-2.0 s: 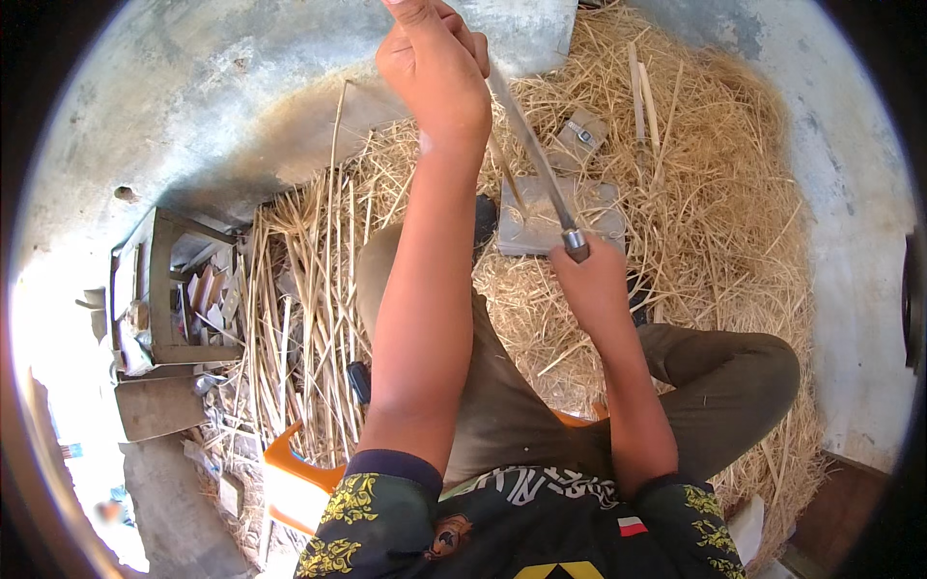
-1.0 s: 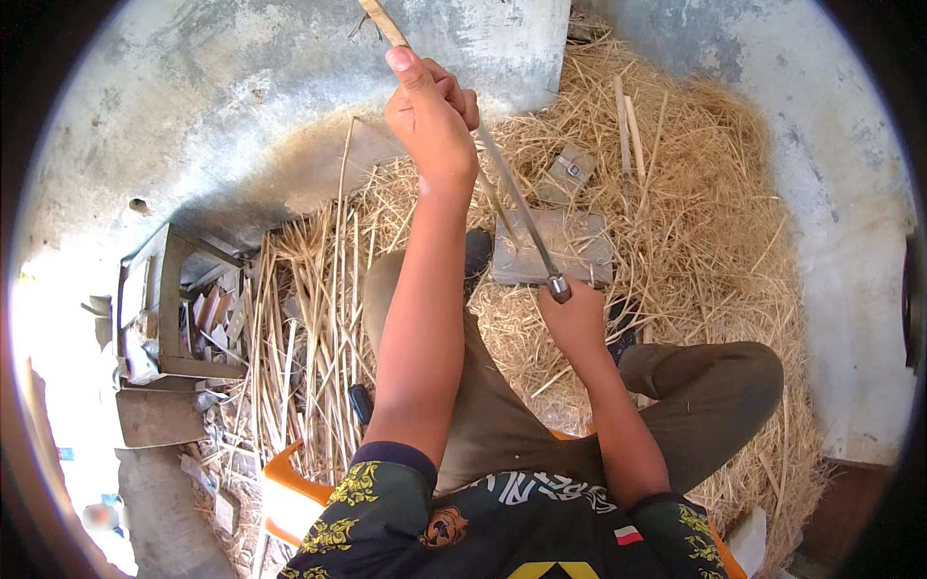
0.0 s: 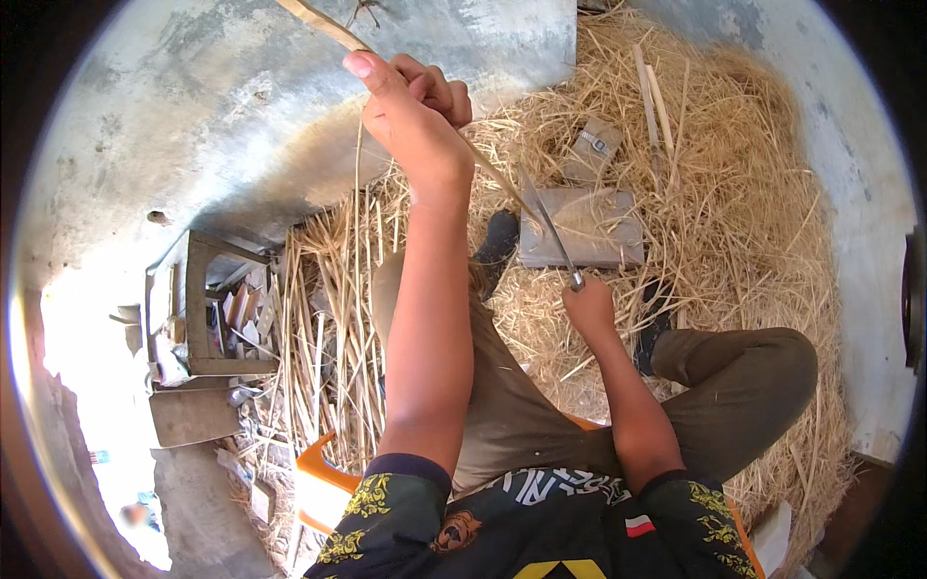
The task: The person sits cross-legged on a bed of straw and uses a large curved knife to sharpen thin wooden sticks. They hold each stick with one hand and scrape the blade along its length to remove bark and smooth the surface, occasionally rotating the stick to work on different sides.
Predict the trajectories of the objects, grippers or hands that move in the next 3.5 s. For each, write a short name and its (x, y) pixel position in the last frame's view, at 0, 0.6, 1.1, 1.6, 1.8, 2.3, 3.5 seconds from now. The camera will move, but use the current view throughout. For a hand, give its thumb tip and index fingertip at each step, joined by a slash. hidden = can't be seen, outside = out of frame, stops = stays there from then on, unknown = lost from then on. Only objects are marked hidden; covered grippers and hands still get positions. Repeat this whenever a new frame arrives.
large curved knife: (552, 234) (538, 207) (562, 196) (552, 232) (541, 182) (554, 172) (572, 199)
long thin wooden stick: (475, 153) (485, 156) (485, 156) (489, 155) (493, 162) (484, 150) (493, 156)
left hand: (340, 63)/(409, 108) (346, 52)/(414, 93) (347, 55)/(417, 94) (358, 35)/(427, 84) (361, 32)/(425, 82) (350, 32)/(417, 75) (377, 25)/(429, 76)
right hand: (569, 288)/(576, 292) (566, 271)/(573, 278) (576, 267)/(583, 275) (578, 292)/(589, 291) (561, 265)/(567, 262) (567, 262)/(571, 265) (577, 273)/(582, 282)

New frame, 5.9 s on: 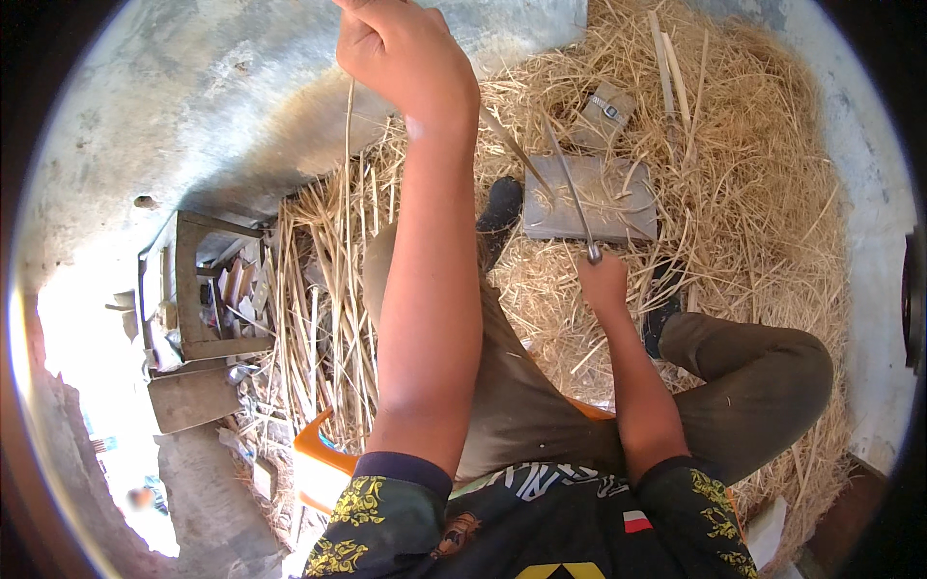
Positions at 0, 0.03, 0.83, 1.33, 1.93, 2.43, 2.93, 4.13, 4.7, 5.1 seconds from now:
large curved knife: (574, 191) (572, 180) (526, 145) (572, 141) (565, 127) (548, 156) (557, 176) (769, 163) (622, 189) (646, 194)
long thin wooden stick: (490, 120) (490, 118) (490, 118) (488, 108) (500, 110) (503, 117) (462, 50) (692, 255) (747, 75) (809, 209)
left hand: outside/(402, 24) outside/(405, 22) outside/(414, 21) outside/(425, 24) outside/(435, 30) outside/(450, 28) outside unknown
right hand: (583, 259)/(590, 266) (580, 250)/(588, 257) (550, 219)/(559, 234) (583, 227)/(591, 246) (567, 220)/(574, 237) (565, 221)/(571, 236) (578, 236)/(584, 246) (649, 260)/(651, 287) (607, 279)/(615, 298) (632, 261)/(635, 282)

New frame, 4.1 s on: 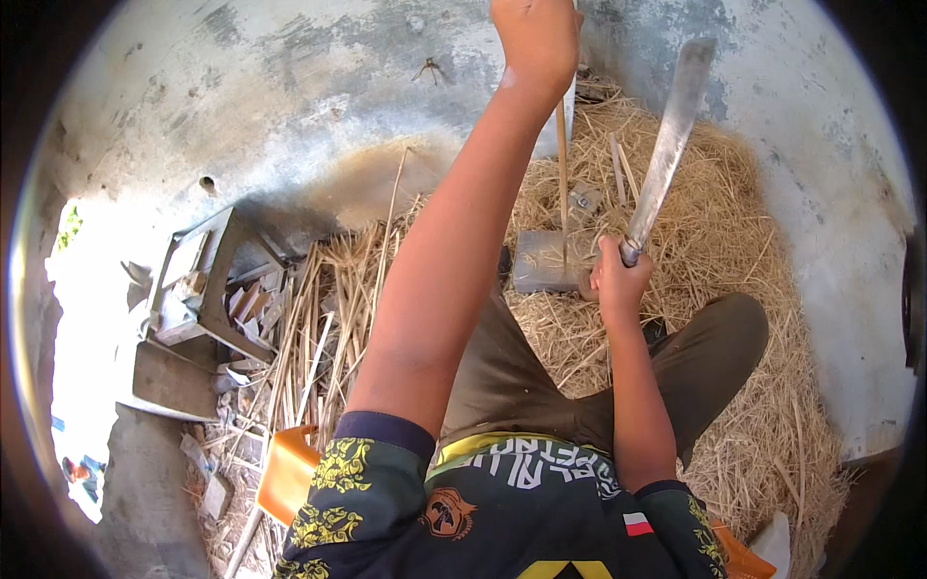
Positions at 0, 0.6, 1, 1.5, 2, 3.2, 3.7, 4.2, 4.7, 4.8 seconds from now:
large curved knife: (660, 174) (584, 218) (599, 221) (603, 196) (589, 202) (567, 225) (571, 241) (570, 248) (569, 245) (565, 237)
long thin wooden stick: (561, 123) (573, 99) (594, 118) (591, 113) (589, 95) (562, 102) (566, 97) (567, 100) (558, 96) (547, 94)
left hand: outside/(565, 2) outside outside/(617, 2) outside outside outside outside outside outside outside
right hand: (599, 247)/(603, 265) (577, 280)/(583, 292) (593, 264)/(597, 282) (591, 261)/(593, 280) (579, 266)/(581, 284) (578, 276)/(582, 288) (579, 290)/(584, 300) (577, 296)/(580, 307) (569, 293)/(574, 302) (564, 280)/(571, 287)

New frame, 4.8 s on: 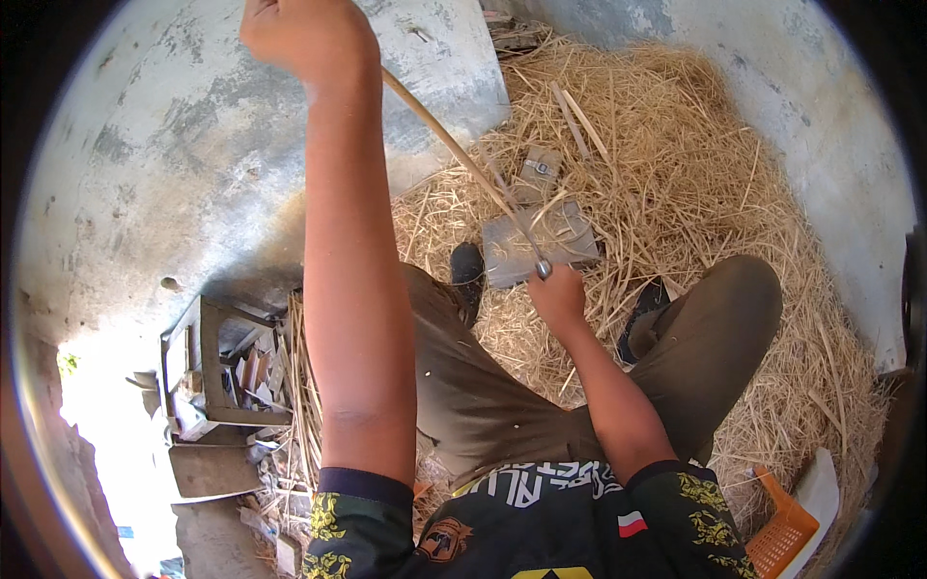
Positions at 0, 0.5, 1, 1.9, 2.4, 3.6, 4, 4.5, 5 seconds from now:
large curved knife: (523, 227) (525, 241) (549, 265) (514, 250) (576, 177) outside (629, 113) (621, 88) (639, 66)
long thin wooden stick: (413, 104) (404, 114) (393, 107) (219, 123) hidden outside (533, 66) (519, 72) (530, 63)
left hand: outside outside/(281, 15) outside/(270, 17) unknown
right hand: (535, 276)/(546, 279) (536, 289)/(542, 291) (557, 318)/(564, 322) (523, 271)/(532, 271) (550, 234)/(558, 238) (568, 102)/(576, 132) (643, 165)/(663, 177) (672, 149)/(686, 161) (666, 148)/(679, 163)

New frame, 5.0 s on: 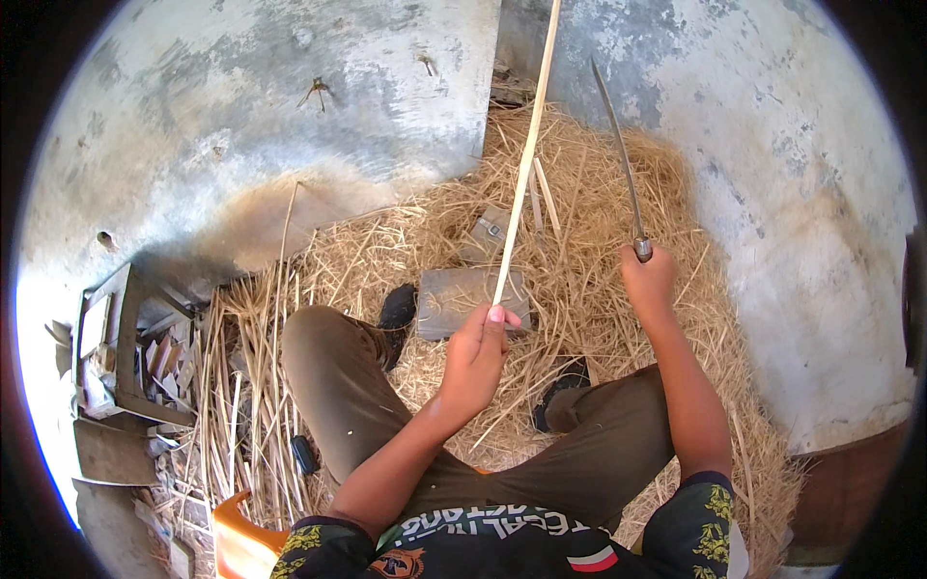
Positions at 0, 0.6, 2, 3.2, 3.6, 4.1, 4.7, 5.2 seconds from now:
large curved knife: (626, 166) (480, 246) (494, 215) (581, 162) (494, 234) (432, 301) (446, 264) (627, 182)
long thin wooden stick: (532, 142) (524, 146) (542, 168) (567, 231) (518, 253) (482, 242) (506, 254) (575, 247)
left hand: (497, 312)/(513, 323) (503, 312)/(516, 320) (516, 321)/(525, 337) (508, 387)/(508, 398) (493, 368)/(490, 403) (475, 348)/(477, 379) (495, 373)/(495, 405) (512, 385)/(502, 418)
right hand: (626, 248)/(634, 263) (566, 283)/(575, 275) (563, 272)/(575, 269) (622, 242)/(629, 244) (574, 278)/(586, 266) (534, 309)/(548, 304) (545, 287)/(556, 283) (628, 228)/(634, 242)

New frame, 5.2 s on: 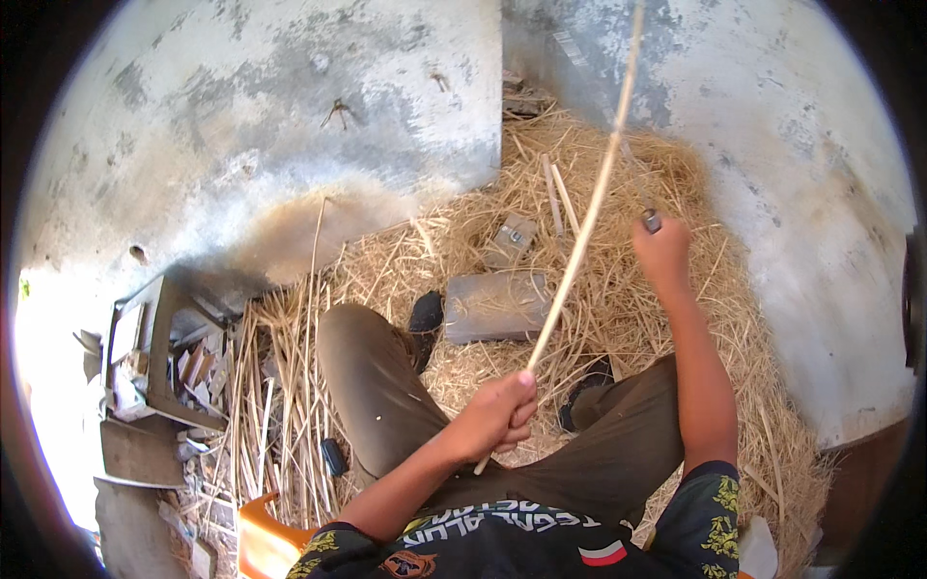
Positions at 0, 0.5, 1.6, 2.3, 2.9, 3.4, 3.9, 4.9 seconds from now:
large curved knife: (634, 177) (486, 235) (484, 237) (507, 222) (506, 226) (490, 229) (459, 258) (504, 216)
long thin wooden stick: (584, 239) (560, 207) (537, 230) (519, 265) (533, 239) (541, 227) (521, 209) (540, 259)
left hand: (530, 372)/(522, 406) (536, 316)/(531, 352) (497, 372)/(490, 409) (491, 384)/(488, 418) (452, 422)/(452, 452) (437, 414)/(426, 429) (461, 394)/(454, 414) (473, 427)/(465, 443)
right hand: (639, 221)/(646, 235) (587, 260)/(600, 256) (574, 269)/(584, 265) (587, 259)/(598, 262) (594, 259)/(605, 256) (575, 275)/(583, 263) (559, 262)/(567, 258) (580, 266)/(584, 260)

